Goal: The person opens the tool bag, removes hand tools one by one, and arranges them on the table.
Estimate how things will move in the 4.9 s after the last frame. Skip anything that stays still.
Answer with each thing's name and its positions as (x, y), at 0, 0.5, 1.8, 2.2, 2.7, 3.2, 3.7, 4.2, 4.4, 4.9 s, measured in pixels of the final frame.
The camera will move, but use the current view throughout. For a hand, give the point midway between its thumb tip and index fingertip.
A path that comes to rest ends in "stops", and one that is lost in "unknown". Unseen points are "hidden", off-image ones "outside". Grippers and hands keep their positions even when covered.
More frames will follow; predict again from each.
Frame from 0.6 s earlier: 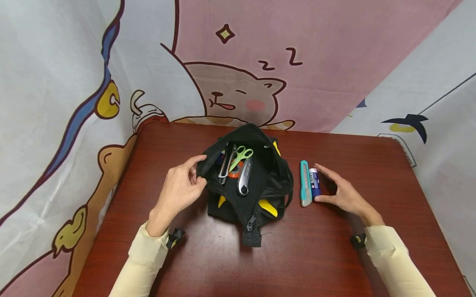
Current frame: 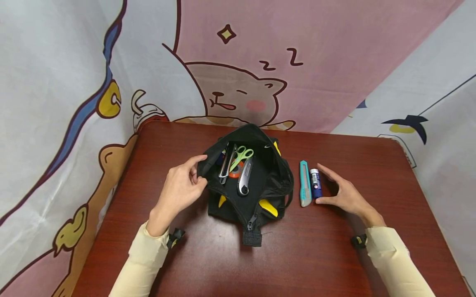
right hand: (322, 183) (324, 180) (292, 154) (267, 157) (247, 163) (244, 162) (242, 164) stops

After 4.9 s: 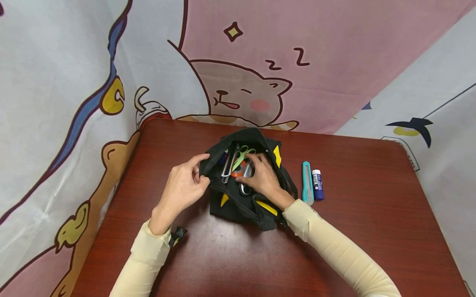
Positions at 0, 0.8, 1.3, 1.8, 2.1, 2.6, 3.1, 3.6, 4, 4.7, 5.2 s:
silver utility knife: (247, 177) (247, 176) (249, 175) (250, 174) (250, 172) (252, 168) (261, 165) (278, 164) (304, 167) (343, 175) (342, 182)
right hand: (246, 166) (248, 165) (248, 167) (250, 167) (251, 165) (252, 160) (261, 156) (282, 157) (310, 161) (348, 168) (345, 175)

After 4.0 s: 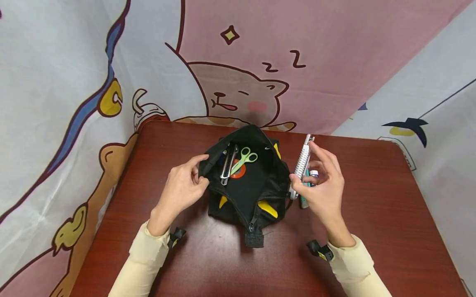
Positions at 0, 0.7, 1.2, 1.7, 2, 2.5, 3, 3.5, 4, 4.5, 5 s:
silver utility knife: (300, 167) (339, 174) (339, 182) (332, 185) (330, 187) stops
right hand: (306, 161) (345, 168) (342, 176) (334, 180) (331, 181) (330, 182) (334, 176) (332, 163) (316, 153) (288, 152) (258, 148)

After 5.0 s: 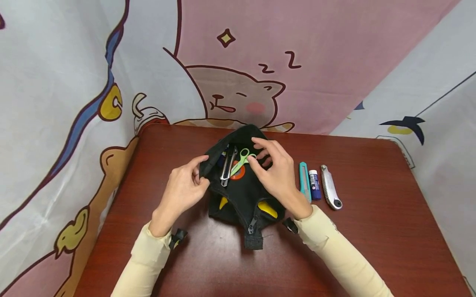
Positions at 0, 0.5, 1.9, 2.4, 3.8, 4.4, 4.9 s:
light green scissors: (242, 161) (242, 161) (238, 164) (239, 165) (244, 177) stops
left hand: (211, 167) (211, 166) (216, 160) stops
right hand: (256, 148) (249, 147) (235, 161) (238, 165) (246, 169) (246, 172) (246, 174)

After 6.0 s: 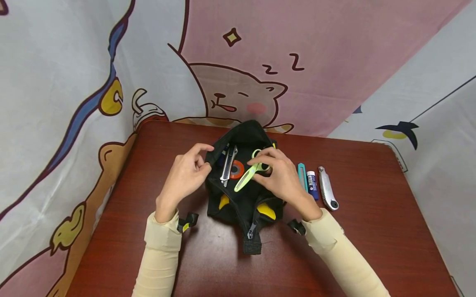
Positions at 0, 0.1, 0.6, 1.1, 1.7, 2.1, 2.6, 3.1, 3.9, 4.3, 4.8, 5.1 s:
light green scissors: (252, 170) (255, 169) (276, 168) (312, 172) (338, 182) (345, 187) (354, 193) (356, 190) (343, 187) stops
right hand: (255, 170) (257, 169) (280, 168) (315, 173) (343, 184) (355, 189) (373, 188) (368, 193) (352, 199) stops

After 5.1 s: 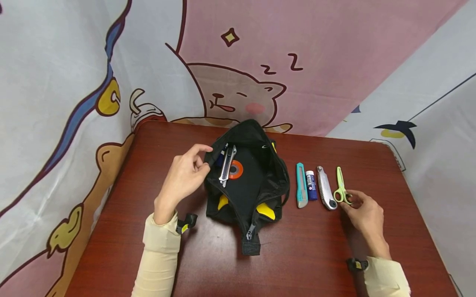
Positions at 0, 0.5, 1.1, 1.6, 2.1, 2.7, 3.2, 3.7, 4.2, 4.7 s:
right hand: (351, 199) (350, 181) (316, 161) (272, 153) (244, 153) (242, 158) (237, 162) (233, 165) stops

